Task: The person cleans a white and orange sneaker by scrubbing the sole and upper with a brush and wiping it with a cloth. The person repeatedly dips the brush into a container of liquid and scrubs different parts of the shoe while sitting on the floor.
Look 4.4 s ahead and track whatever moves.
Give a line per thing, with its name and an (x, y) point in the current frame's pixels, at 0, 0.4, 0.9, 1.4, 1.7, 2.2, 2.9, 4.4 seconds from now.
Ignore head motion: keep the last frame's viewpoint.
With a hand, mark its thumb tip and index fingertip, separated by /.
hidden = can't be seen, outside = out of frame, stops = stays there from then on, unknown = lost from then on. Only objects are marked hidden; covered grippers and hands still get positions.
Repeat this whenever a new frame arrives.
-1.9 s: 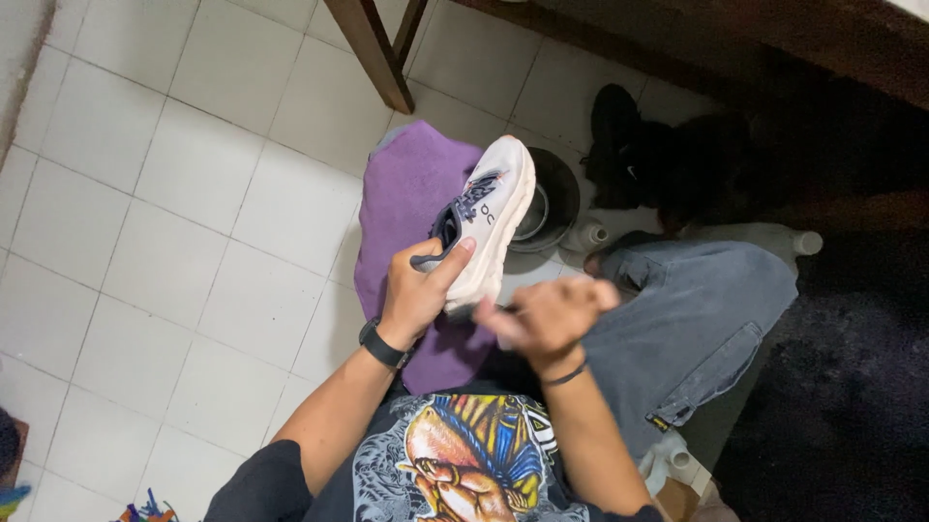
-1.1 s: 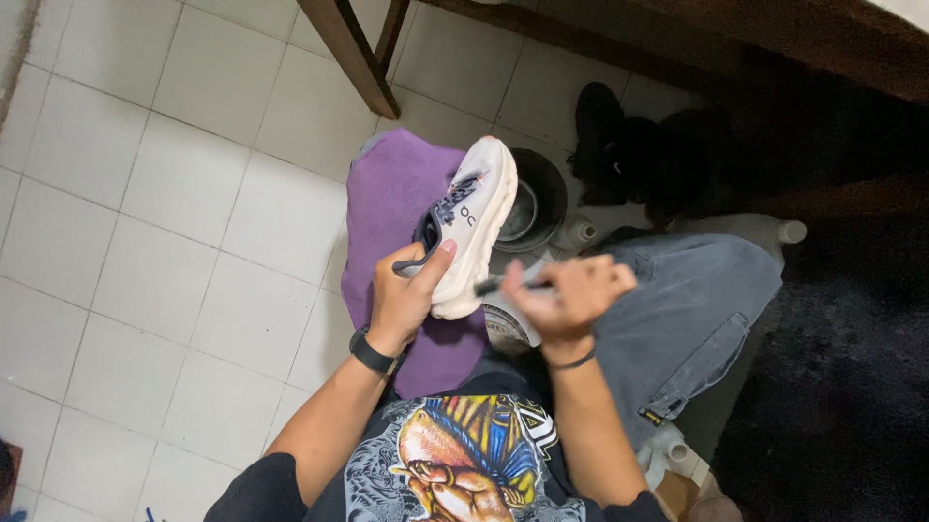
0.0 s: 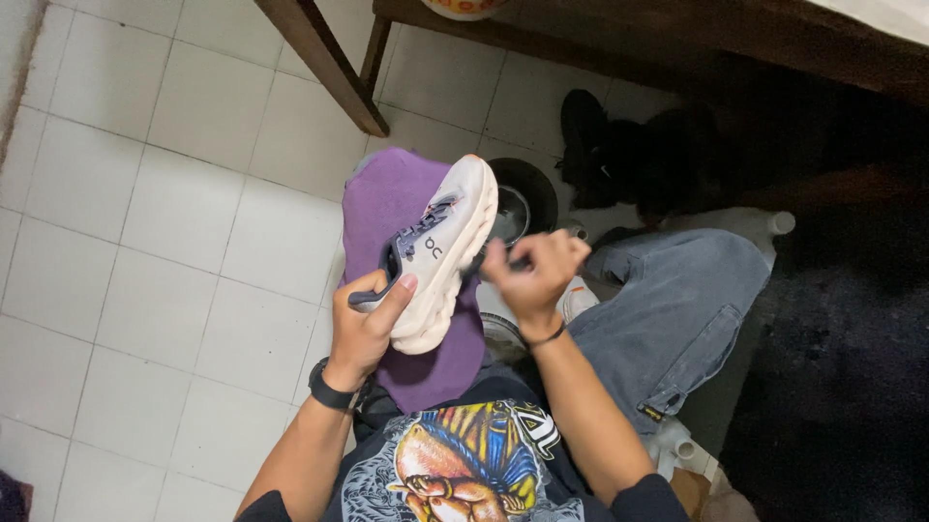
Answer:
white and orange sneaker: (443, 254) (445, 255) (454, 251) (456, 239) (458, 234) (458, 237) (439, 264) (443, 263)
small black brush: (505, 262) (506, 263) (469, 305) (467, 320) (479, 313) (476, 309) (514, 242) (464, 294)
left hand: (411, 278)/(378, 317) (412, 278)/(379, 315) (426, 280)/(396, 314) (434, 272)/(411, 303) (443, 268)/(420, 301) (440, 267)/(416, 300) (409, 289)/(373, 326) (412, 286)/(375, 321)
right hand: (493, 240)/(516, 265) (494, 237)/(516, 263) (446, 285)/(482, 302) (455, 298)/(485, 318) (466, 291)/(497, 311) (458, 288)/(492, 304) (501, 213)/(526, 242) (447, 273)/(482, 293)

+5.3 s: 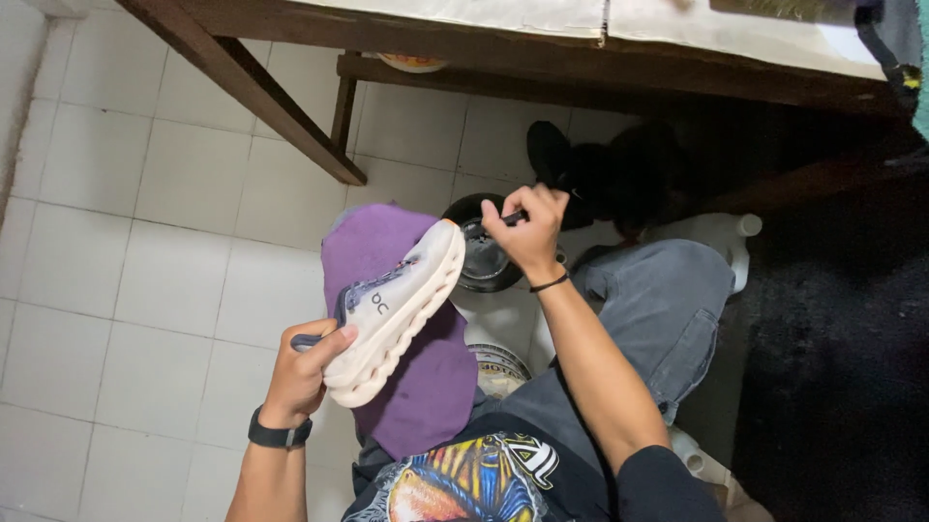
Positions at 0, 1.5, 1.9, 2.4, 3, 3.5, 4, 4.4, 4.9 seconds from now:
white and orange sneaker: (395, 309) (402, 303) (404, 303) (416, 306) (415, 301) (416, 296) (421, 290) (428, 285) (435, 277)
small black brush: (499, 222) (494, 224) (495, 239) (474, 283) (500, 262) (488, 286) (484, 297) (466, 340) (474, 340)
left hand: (352, 332)/(318, 364) (356, 323)/(327, 356) (362, 321)/(334, 357) (383, 324)/(349, 362) (386, 322)/(355, 359) (387, 319)/(358, 359) (393, 312)/(367, 353) (400, 309)/(377, 348) (416, 300)/(389, 342)
right hand: (483, 203)/(511, 221) (471, 204)/(497, 221) (468, 221)/(500, 235) (452, 265)/(490, 276) (480, 242)/(510, 261) (473, 267)/(497, 286) (467, 279)/(495, 295) (444, 320)/(477, 334) (456, 320)/(489, 335)

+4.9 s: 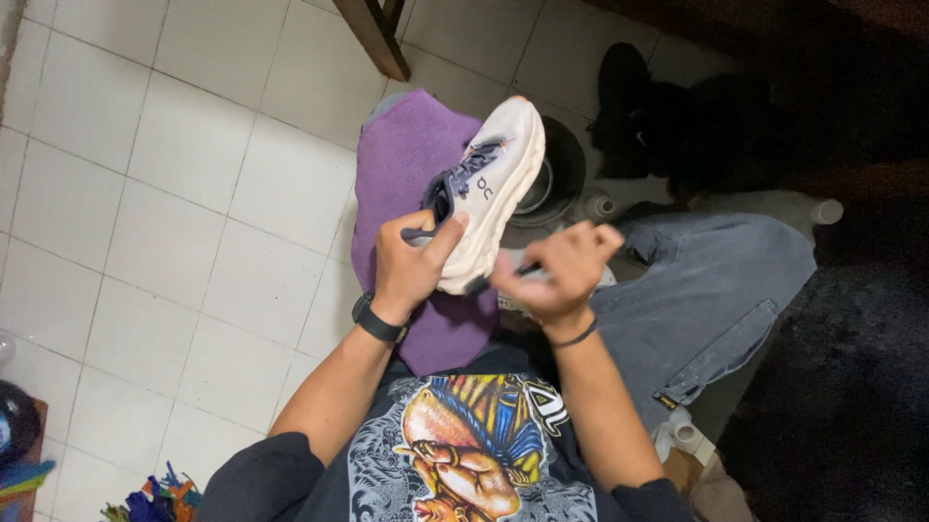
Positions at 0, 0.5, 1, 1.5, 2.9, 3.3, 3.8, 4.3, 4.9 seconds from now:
small black brush: (514, 273) (533, 260) (536, 261) (541, 260) (513, 275) (537, 245) (531, 249) (524, 258) (544, 240)
left hand: (459, 216)/(423, 255) (452, 206)/(426, 246) (467, 210)/(439, 251) (466, 206)/(440, 247) (480, 218)/(446, 250) stops
right hand: (500, 247)/(531, 271) (529, 234)/(548, 261) (539, 237)/(558, 263) (547, 240)/(566, 264) (496, 252)/(521, 273) (532, 218)/(552, 246) (521, 222)/(546, 246) (513, 228)/(540, 253) (539, 214)/(562, 239)

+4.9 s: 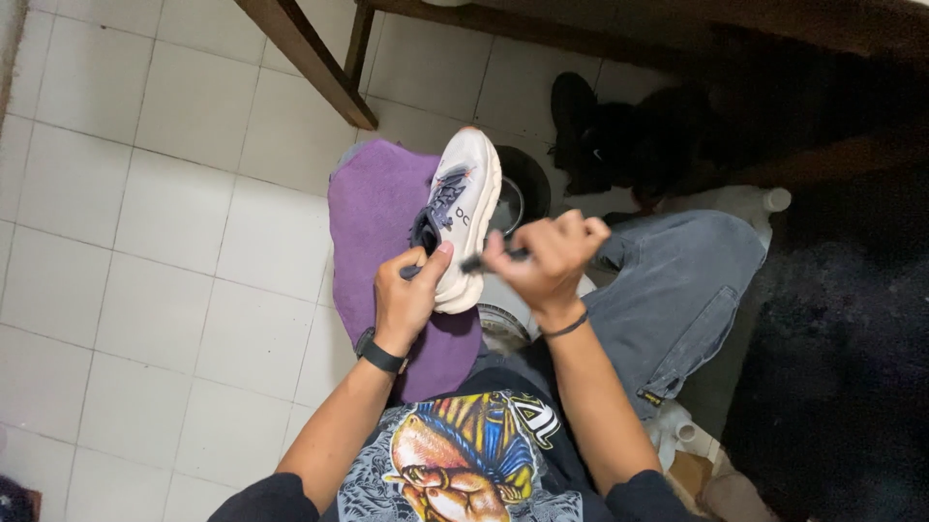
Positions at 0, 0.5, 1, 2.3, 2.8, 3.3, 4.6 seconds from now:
white and orange sneaker: (459, 218) (460, 221) (429, 248) (409, 253) (420, 252) (505, 209) (526, 261)
small black brush: (504, 257) (497, 257) (458, 277) (516, 165) (532, 159) outside hidden
teal cloth: hidden hidden hidden outside outside outside (623, 181)
left hand: (445, 247)/(422, 283) (438, 247)/(412, 283) (400, 277)/(366, 317) (368, 275)/(319, 296) (378, 272)/(333, 296) (437, 238)/(393, 266) (483, 299)/(424, 310)
right hand: (495, 233)/(520, 254) (485, 235)/(508, 257) (442, 251)/(474, 278) (509, 143)/(522, 162) (519, 138)/(531, 157) outside (634, 128)/(632, 126)

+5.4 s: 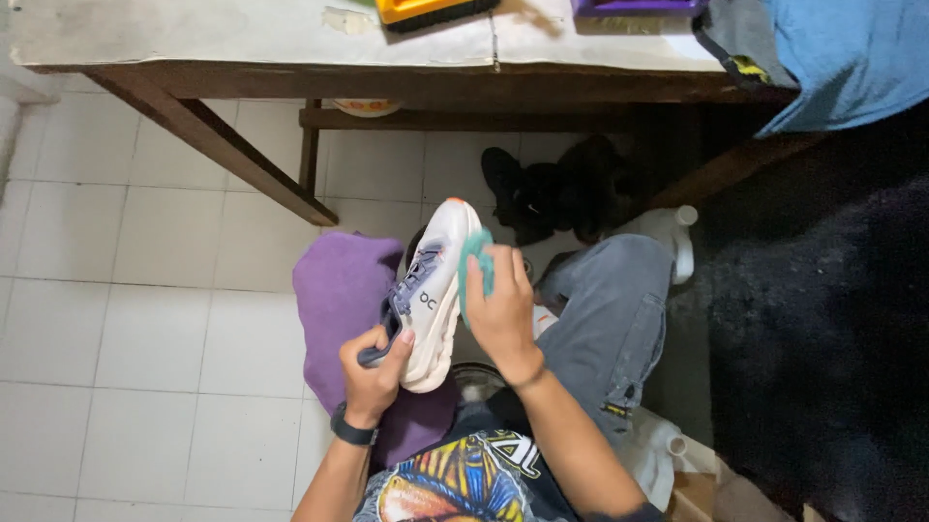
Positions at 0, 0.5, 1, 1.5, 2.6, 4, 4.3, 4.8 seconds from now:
white and orange sneaker: (434, 296) (420, 283) (423, 286) (425, 272) (421, 228) (396, 221) (441, 276) (413, 289)
teal cloth: (476, 264) (455, 291) (468, 343) (464, 344) (447, 285) (443, 296) (470, 271) (506, 236)
left hand: (407, 330)/(379, 367) (398, 319)/(378, 359) (399, 319)/(375, 358) (405, 308)/(384, 347) (417, 281)/(400, 323) (401, 278)/(405, 310) (428, 332)/(395, 367) (389, 342)/(363, 374)
right hand: (475, 260)/(482, 258) (442, 299)/(448, 282) (462, 340)/(450, 327) (443, 322)/(441, 307) (453, 264)/(463, 250) (421, 313)/(443, 280) (463, 252)/(483, 234) (513, 214)/(518, 202)

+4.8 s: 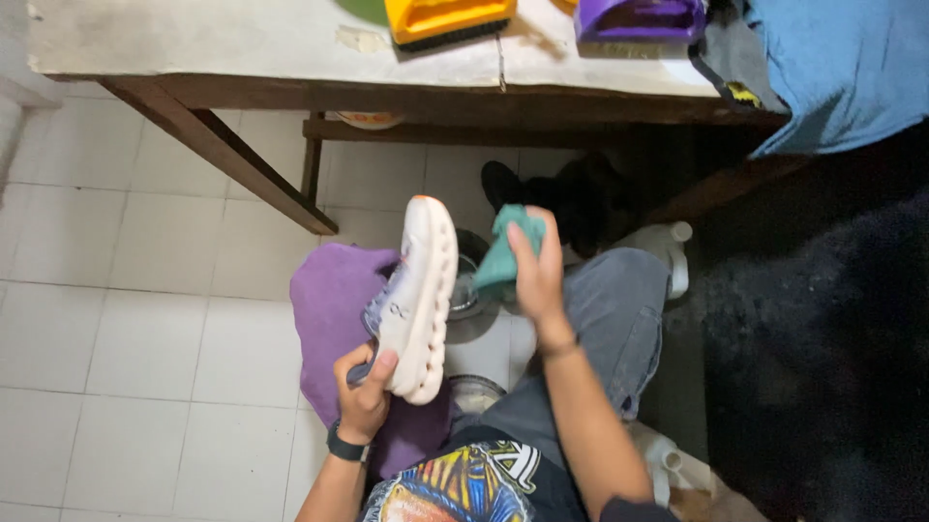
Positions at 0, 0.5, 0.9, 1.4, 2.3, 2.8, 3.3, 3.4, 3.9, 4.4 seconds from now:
white and orange sneaker: (415, 300) (464, 288) (481, 312) (501, 226) (482, 225) (482, 232) (425, 264) (408, 277) (364, 340) (364, 335)
small black brush: hidden hidden hidden outside outside outside outside (633, 13) (441, 270) (420, 297)
teal cloth: (508, 249) (492, 351) (554, 278) outside (828, 66) (828, 66) (828, 66) (828, 66) (828, 66) hidden
left hand: (391, 352)/(365, 383) (418, 302)/(439, 297) (492, 322)/(494, 278) (488, 208)/(526, 187) (468, 202)/(507, 181) (468, 204)/(506, 188) (416, 233)/(458, 225) (401, 249)/(443, 247) (369, 308)/(382, 316) (375, 297)/(387, 312)
right hand: (514, 228)/(519, 216) (450, 298)/(482, 260) (553, 247)/(550, 211) outside outside outside outside outside (420, 259)/(455, 265) (394, 290)/(427, 289)

